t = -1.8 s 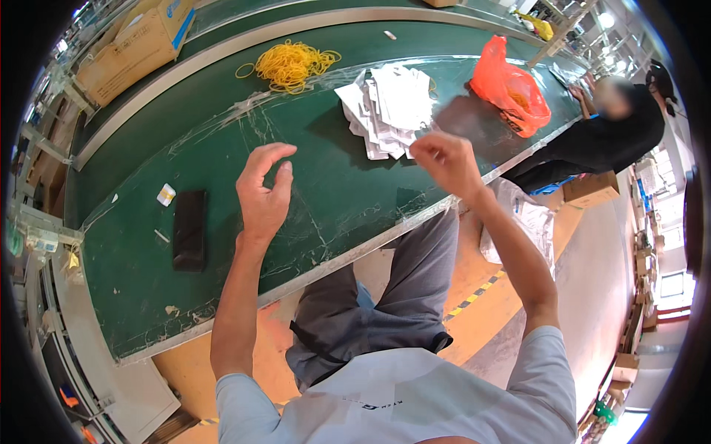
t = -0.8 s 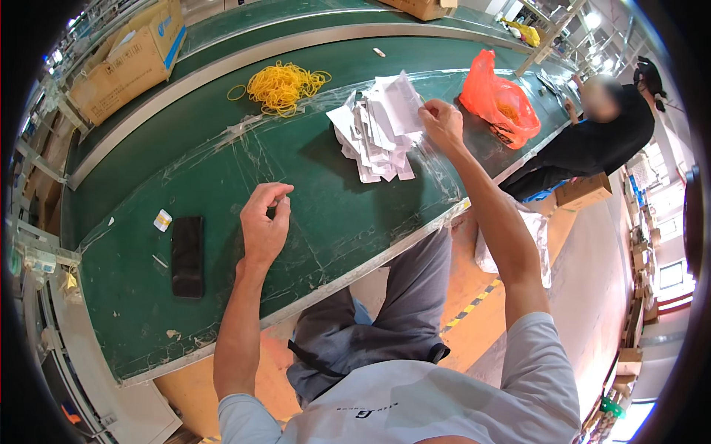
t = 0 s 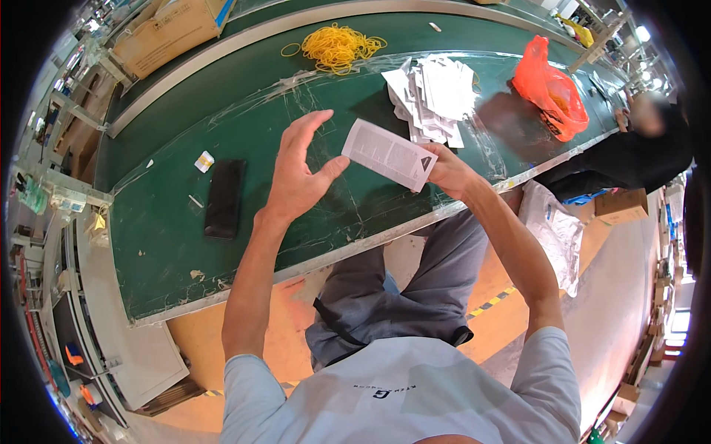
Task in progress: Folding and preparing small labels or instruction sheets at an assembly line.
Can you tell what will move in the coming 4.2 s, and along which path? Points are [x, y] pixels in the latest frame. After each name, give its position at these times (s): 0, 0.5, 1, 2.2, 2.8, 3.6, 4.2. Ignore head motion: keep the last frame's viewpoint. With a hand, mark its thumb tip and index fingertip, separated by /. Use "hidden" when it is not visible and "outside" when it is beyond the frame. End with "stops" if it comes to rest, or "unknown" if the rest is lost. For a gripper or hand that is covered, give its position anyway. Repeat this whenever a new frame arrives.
white printed instruction sheet: [389, 154] [367, 171] [366, 200] [358, 198] stops
left hand: [341, 157]/[328, 115] [333, 179]/[339, 173] [340, 211]/[344, 206] [324, 205]/[316, 206] [323, 195]/[314, 196] [325, 188]/[311, 190] [325, 188]/[314, 181]
right hand: [404, 167]/[398, 165] [387, 180]/[382, 162] [387, 188]/[382, 178] [394, 207]/[400, 199] [393, 192]/[403, 193] [394, 190]/[396, 178] [418, 218]/[398, 194]

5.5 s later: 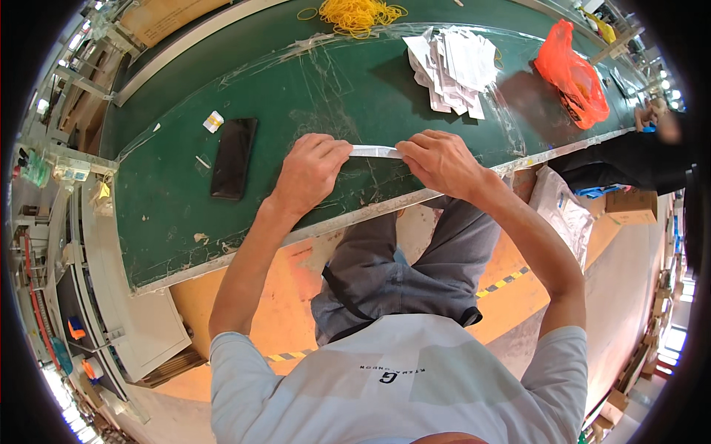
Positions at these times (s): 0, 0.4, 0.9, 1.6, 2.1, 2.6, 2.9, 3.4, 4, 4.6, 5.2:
white printed instruction sheet: [374, 152] [367, 148] [355, 141] [390, 188] [390, 183] [385, 175] [389, 177] [399, 188] [399, 188] [401, 183] [388, 189]
left hand: [343, 162]/[348, 148] [327, 156]/[326, 149] [343, 174]/[348, 187] [379, 231]/[387, 195] [379, 243]/[397, 205] [380, 230]/[388, 196] [383, 231]/[391, 201] [384, 232]/[396, 208] [381, 230]/[393, 206] [383, 229]/[398, 188] [370, 229]/[384, 190]
right hand: [408, 163]/[407, 154] [409, 151]/[412, 146] [390, 174]/[375, 155] [415, 217]/[396, 203] [411, 208]/[407, 200] [395, 176]/[409, 179] [399, 178]/[413, 181] [406, 185]/[420, 191] unknown

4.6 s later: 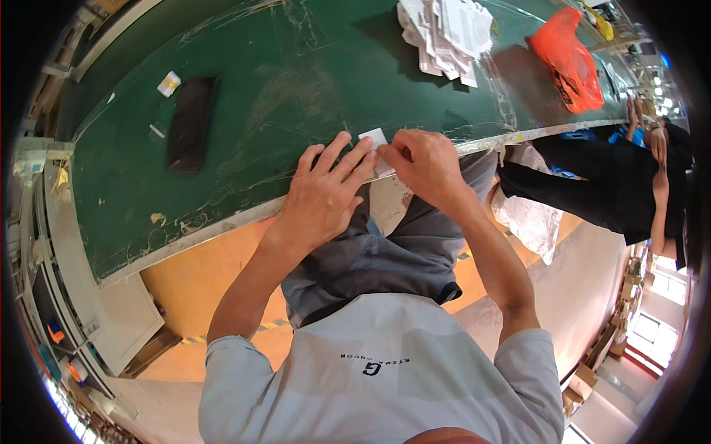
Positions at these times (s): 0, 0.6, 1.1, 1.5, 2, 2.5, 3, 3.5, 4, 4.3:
white printed instruction sheet: [377, 151] [362, 157] [377, 147] stops
left hand: [355, 202]/[374, 157] [340, 200]/[358, 159] [351, 192]/[368, 153] [347, 200]/[367, 160] [349, 197]/[369, 160] [353, 193]/[369, 159] [350, 189]/[368, 158] [351, 187]/[368, 158] [348, 200]/[371, 163] [347, 200]/[369, 164]
right hand: [382, 152]/[398, 157] [368, 185]/[373, 173] [391, 196]/[377, 160] [399, 195]/[381, 172] [382, 191]/[379, 169] [373, 181]/[377, 165] [383, 186]/[382, 174] [386, 185]/[382, 176] [389, 177]/[385, 165] [389, 185]/[380, 174]

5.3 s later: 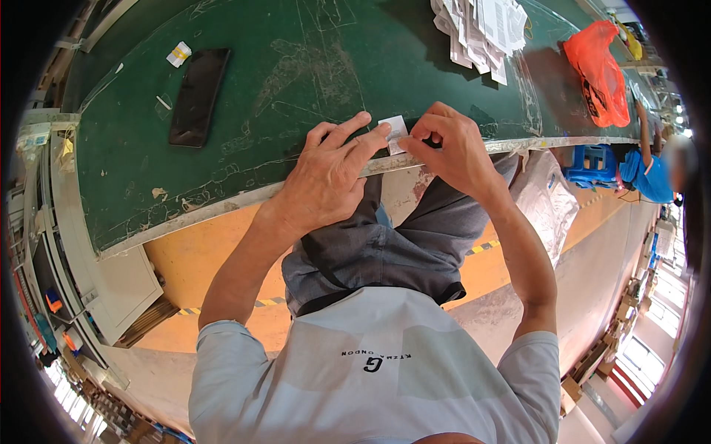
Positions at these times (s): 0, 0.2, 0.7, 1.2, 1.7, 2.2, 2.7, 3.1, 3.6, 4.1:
white printed instruction sheet: [393, 134] [394, 135] [392, 133] [387, 136] [383, 131] [378, 132] [395, 135] [393, 137] [393, 132] [393, 128]
left hand: [357, 178]/[387, 141] [356, 179]/[390, 141] [358, 180]/[387, 144] [377, 162]/[379, 143] [372, 156]/[376, 138] [370, 158]/[377, 137] [384, 153]/[388, 137] [385, 157]/[387, 138] [387, 153]/[388, 132] [384, 130]/[386, 118]
right hand: [405, 143]/[420, 143] [403, 144]/[420, 144] [405, 181]/[398, 155] [401, 160]/[400, 146] [394, 152]/[396, 138] [389, 157]/[392, 138] [413, 155]/[423, 148] [412, 160]/[414, 147] [408, 152]/[405, 140] [401, 128]/[409, 123]

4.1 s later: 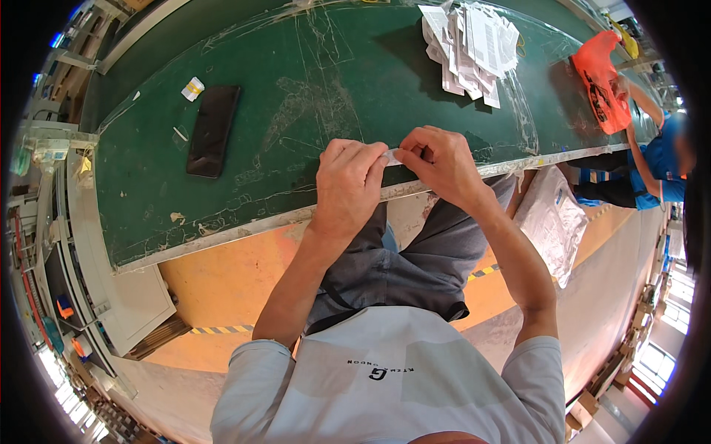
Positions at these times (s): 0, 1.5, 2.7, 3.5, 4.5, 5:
white printed instruction sheet: [392, 158] [385, 143] hidden [375, 118] [359, 98] [353, 91]
left hand: [384, 160]/[384, 148] [378, 132]/[379, 136] [388, 135]/[384, 143] [358, 105]/[371, 104] [364, 56]/[386, 73] [389, 71]/[395, 81]
right hand: [399, 157]/[408, 152] [393, 144]/[391, 140] [402, 147]/[400, 152] [390, 120]/[385, 140] [463, 51]/[486, 44] [513, 53]/[516, 53]

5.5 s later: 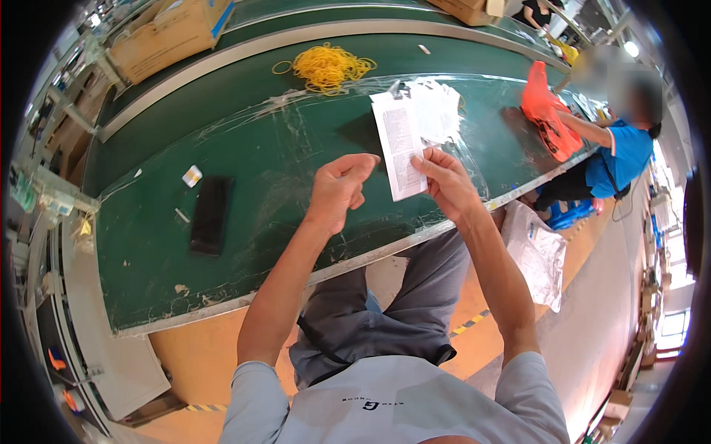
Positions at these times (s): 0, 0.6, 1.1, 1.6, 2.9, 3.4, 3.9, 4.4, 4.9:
white printed instruction sheet: [400, 145] [403, 203] [358, 168] [364, 186] [375, 195] [383, 181] [386, 148] [365, 224] [370, 223]
left hand: [370, 158]/[377, 162] [373, 203]/[381, 200] [349, 183]/[344, 187] [348, 186]/[344, 190] [353, 192]/[355, 193] [340, 190]/[334, 186] [356, 213]/[357, 203] [334, 246]/[343, 224] [335, 251]/[336, 236]
right hand: [415, 157]/[412, 161] [396, 188]/[406, 184] [390, 177]/[381, 183] [392, 167]/[366, 170] [388, 188]/[381, 179] [387, 163]/[375, 168] [389, 171]/[386, 157] [376, 244]/[367, 232] [413, 236]/[404, 221]

